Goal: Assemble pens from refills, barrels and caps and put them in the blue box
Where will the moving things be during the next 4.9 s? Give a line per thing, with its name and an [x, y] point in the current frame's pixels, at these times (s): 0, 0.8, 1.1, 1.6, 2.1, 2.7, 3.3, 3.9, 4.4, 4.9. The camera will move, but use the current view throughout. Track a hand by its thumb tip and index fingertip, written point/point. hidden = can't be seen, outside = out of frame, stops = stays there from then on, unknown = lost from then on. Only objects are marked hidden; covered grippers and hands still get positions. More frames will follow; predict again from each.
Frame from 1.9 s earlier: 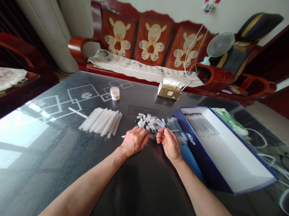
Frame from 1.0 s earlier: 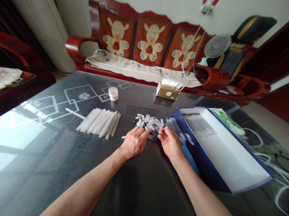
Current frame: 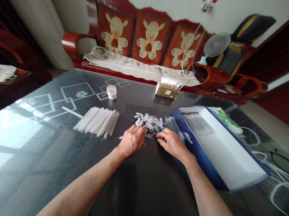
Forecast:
translucent pen barrel: [132, 135] [134, 136] [134, 136] [135, 135] [136, 137] [137, 137] [137, 136] [145, 125] [132, 127] [133, 123]
left hand: [145, 133]/[147, 129] [146, 135]/[148, 132] [147, 135]/[149, 133] [148, 137]/[150, 134] [150, 139]/[151, 139] [150, 140]/[151, 139] [150, 140]/[151, 139] [141, 126]/[143, 129] [132, 118]/[135, 121] [135, 118]/[139, 117]
right hand: [159, 139]/[156, 138] [150, 134]/[150, 131] [150, 134]/[149, 132] [152, 136]/[150, 134] [154, 135]/[153, 141] [154, 135]/[154, 142] [154, 135]/[154, 143] [161, 131]/[157, 135] [146, 139]/[145, 139] [146, 139]/[142, 136]

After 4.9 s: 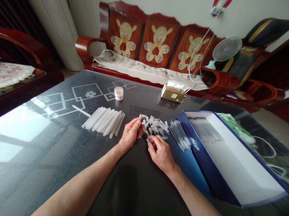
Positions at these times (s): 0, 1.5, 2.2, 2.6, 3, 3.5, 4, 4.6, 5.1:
translucent pen barrel: [139, 125] [148, 136] [147, 139] [148, 139] [148, 139] [151, 138] [167, 137] [197, 130] hidden
clear pen cap: [148, 140] [158, 136] [156, 139] [156, 138] [156, 139] [157, 138] [180, 141] hidden hidden
left hand: [141, 120]/[145, 119] [152, 138]/[150, 139] [153, 140]/[154, 138] [151, 140]/[156, 136] [150, 139]/[155, 137] [151, 139]/[155, 135] [153, 142]/[160, 130] [149, 136]/[155, 129] [148, 137]/[151, 135]
right hand: [151, 142]/[147, 138] [160, 139]/[156, 134] [159, 137]/[157, 139] [160, 136]/[157, 138] [158, 135]/[157, 141] [158, 134]/[156, 136] [180, 140]/[176, 140] [200, 133]/[197, 135] [201, 128]/[198, 127]

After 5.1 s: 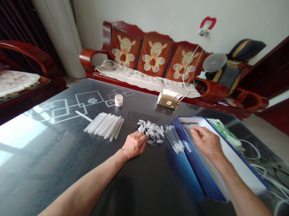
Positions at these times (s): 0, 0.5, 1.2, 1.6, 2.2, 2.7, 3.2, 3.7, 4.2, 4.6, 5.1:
bunch of translucent pen barrels: [113, 127] [113, 127] [119, 128] [125, 130] stops
translucent pen barrel: hidden hidden [137, 135] [137, 135] [140, 130] [140, 137] [151, 135] [153, 137] [153, 136] [151, 136] [144, 137]
left hand: [145, 140]/[148, 138] [130, 128]/[131, 125] [124, 128]/[120, 118] [132, 131]/[130, 123] [138, 138]/[137, 137] [134, 139]/[134, 139] [149, 134]/[151, 127] [147, 135]/[149, 130] [146, 136]/[153, 128] [150, 136]/[152, 131] [150, 139]/[151, 135]
right hand: [191, 132]/[189, 131] [154, 149]/[151, 149] [153, 149]/[150, 148] [153, 149]/[150, 149] [152, 149]/[150, 149] [153, 149]/[149, 149] [155, 148]/[151, 148] [159, 145]/[156, 143] [162, 142]/[161, 140] [163, 142]/[161, 140] [168, 137]/[168, 141]

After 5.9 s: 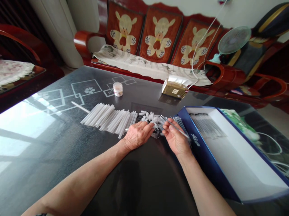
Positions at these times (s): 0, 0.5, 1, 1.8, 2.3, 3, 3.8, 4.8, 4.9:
thin pen refill: [176, 128] [173, 130] [162, 127] hidden hidden hidden hidden hidden hidden
left hand: [153, 131]/[153, 126] [154, 132]/[153, 128] [153, 130]/[152, 127] [149, 127]/[152, 122] [151, 128]/[152, 125] [150, 127]/[151, 123] [152, 131]/[154, 126] [155, 134]/[157, 131] [155, 134]/[156, 131]
right hand: [171, 126]/[169, 121] [170, 126]/[163, 129] [169, 125]/[168, 123] [155, 135]/[150, 133] [157, 132]/[156, 130] [150, 139]/[147, 137] [157, 129]/[157, 126] [161, 131]/[159, 135] [161, 133]/[158, 132]

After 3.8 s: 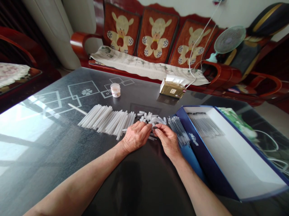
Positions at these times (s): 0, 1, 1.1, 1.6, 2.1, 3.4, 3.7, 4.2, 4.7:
translucent pen barrel: [137, 129] [140, 130] [140, 130] [140, 130] [140, 130] [140, 120] [141, 120] [146, 127] [151, 131]
clear pen cap: hidden hidden hidden hidden hidden [150, 138] [151, 138] [162, 124] [160, 126]
left hand: [150, 131]/[152, 126] [153, 135]/[155, 132] [153, 134]/[154, 131] [153, 135]/[154, 133] [153, 136]/[155, 133] [143, 118]/[145, 117] [142, 119]/[146, 116] [150, 131]/[156, 123] [152, 135]/[157, 127]
right hand: [155, 130]/[155, 126] [159, 131]/[157, 135] [158, 133]/[156, 132] [159, 131]/[158, 138] [159, 132]/[158, 138] [154, 136]/[151, 137] [151, 139]/[148, 138] [164, 125]/[163, 121] [164, 125]/[163, 122]

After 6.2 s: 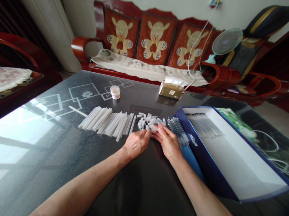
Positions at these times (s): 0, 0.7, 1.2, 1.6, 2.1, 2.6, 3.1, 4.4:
translucent pen barrel: [149, 130] [153, 133] [157, 134] [165, 142] [199, 123] hidden hidden hidden
clear pen cap: [156, 128] [161, 130] [165, 133] [175, 145] hidden hidden hidden hidden
translucent pen barrel: [132, 125] [132, 125] [132, 125] [132, 125] [132, 125] [132, 125] hidden [158, 132]
left hand: [149, 135]/[149, 134] [153, 136]/[152, 133] [153, 137]/[153, 135] [154, 140]/[156, 135] [150, 135]/[155, 130] [147, 131]/[151, 127] [135, 126]/[136, 128] [151, 135]/[158, 131]
right hand: [159, 128]/[159, 125] [158, 134]/[155, 134] [161, 135]/[160, 131] [171, 144]/[167, 144] [206, 127]/[203, 128] [199, 125]/[196, 128] [180, 128]/[174, 127] [174, 128]/[174, 127]

